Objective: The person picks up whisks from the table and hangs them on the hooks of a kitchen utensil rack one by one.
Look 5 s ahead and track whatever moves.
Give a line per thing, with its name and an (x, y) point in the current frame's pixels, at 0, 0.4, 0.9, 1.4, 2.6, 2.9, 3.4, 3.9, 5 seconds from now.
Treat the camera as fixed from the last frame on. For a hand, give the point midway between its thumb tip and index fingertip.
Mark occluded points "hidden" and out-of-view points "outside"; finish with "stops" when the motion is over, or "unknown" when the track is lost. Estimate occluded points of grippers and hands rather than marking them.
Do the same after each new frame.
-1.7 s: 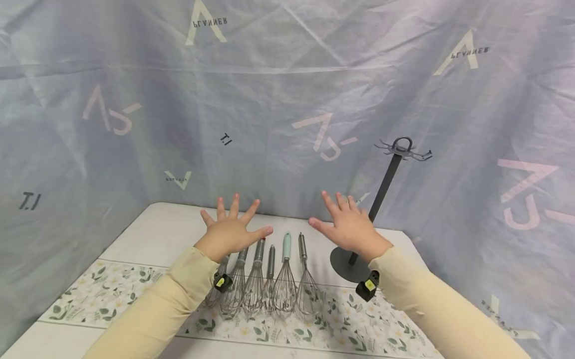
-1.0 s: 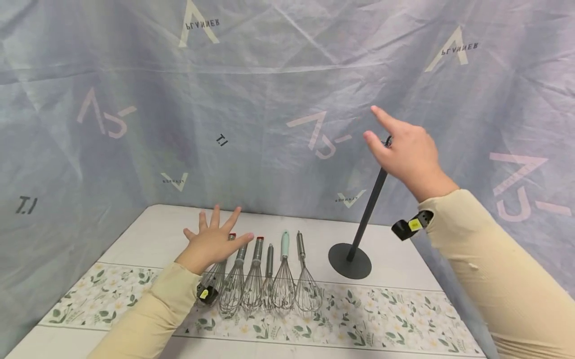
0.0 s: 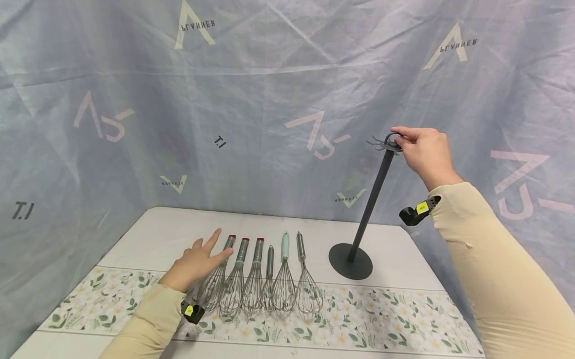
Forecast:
steel whisk with red cap: (219, 272) (219, 272) (219, 272) (219, 272) (217, 268) (214, 255) (222, 238) (253, 219) (311, 194)
left hand: (226, 240) (221, 241) (222, 242) (223, 246) (223, 254) (220, 241) (228, 223) (258, 205) (318, 182)

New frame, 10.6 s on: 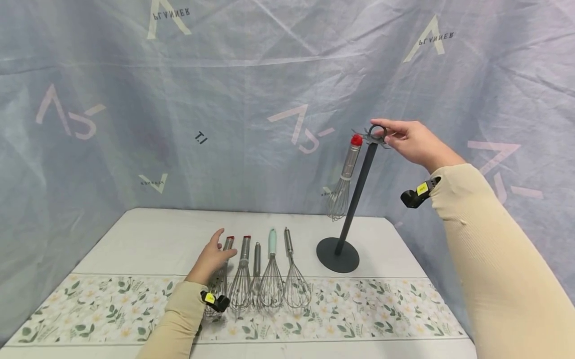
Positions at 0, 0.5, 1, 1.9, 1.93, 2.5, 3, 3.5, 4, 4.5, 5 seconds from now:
steel whisk with red cap: (221, 274) (220, 273) (219, 274) (215, 260) (216, 258) (225, 241) (234, 230) (256, 216) (280, 208) (302, 201) (317, 193)
left hand: (228, 240) (227, 253) (226, 255) (219, 237) (219, 236) (225, 218) (235, 207) (257, 191) (279, 182) (300, 174) (315, 167)

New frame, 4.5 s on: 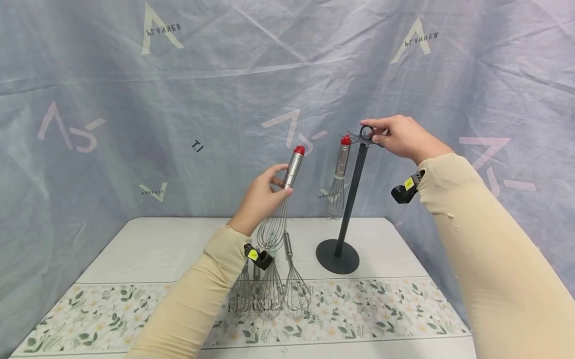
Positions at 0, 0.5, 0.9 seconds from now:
steel whisk with red cap: (283, 198) (297, 190) (307, 186)
left hand: (292, 176) (306, 169) (317, 167)

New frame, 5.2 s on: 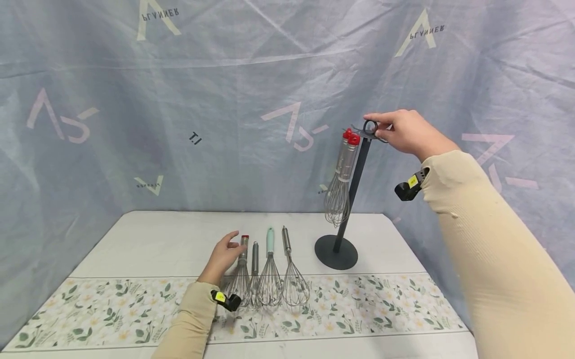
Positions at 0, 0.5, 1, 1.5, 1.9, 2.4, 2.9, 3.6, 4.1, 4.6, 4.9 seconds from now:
steel whisk with red cap: (241, 271) (243, 271) (243, 271) (242, 271) (241, 267) (238, 251) (244, 233) (260, 213) (273, 205) (290, 199) (305, 195)
left hand: (241, 239) (244, 252) (245, 253) (244, 253) (240, 249) (236, 234) (240, 214) (261, 194) (272, 186) (290, 178) (306, 175)

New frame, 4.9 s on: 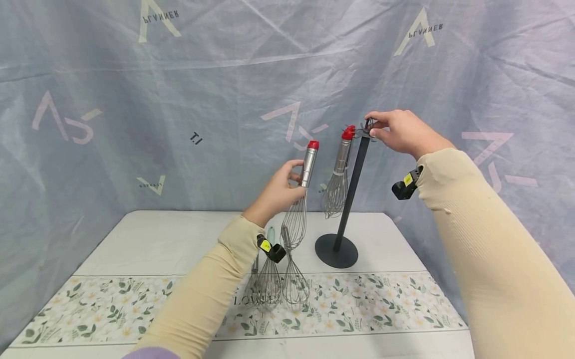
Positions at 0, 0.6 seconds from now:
steel whisk with red cap: (302, 193) (323, 186)
left hand: (304, 174) (329, 168)

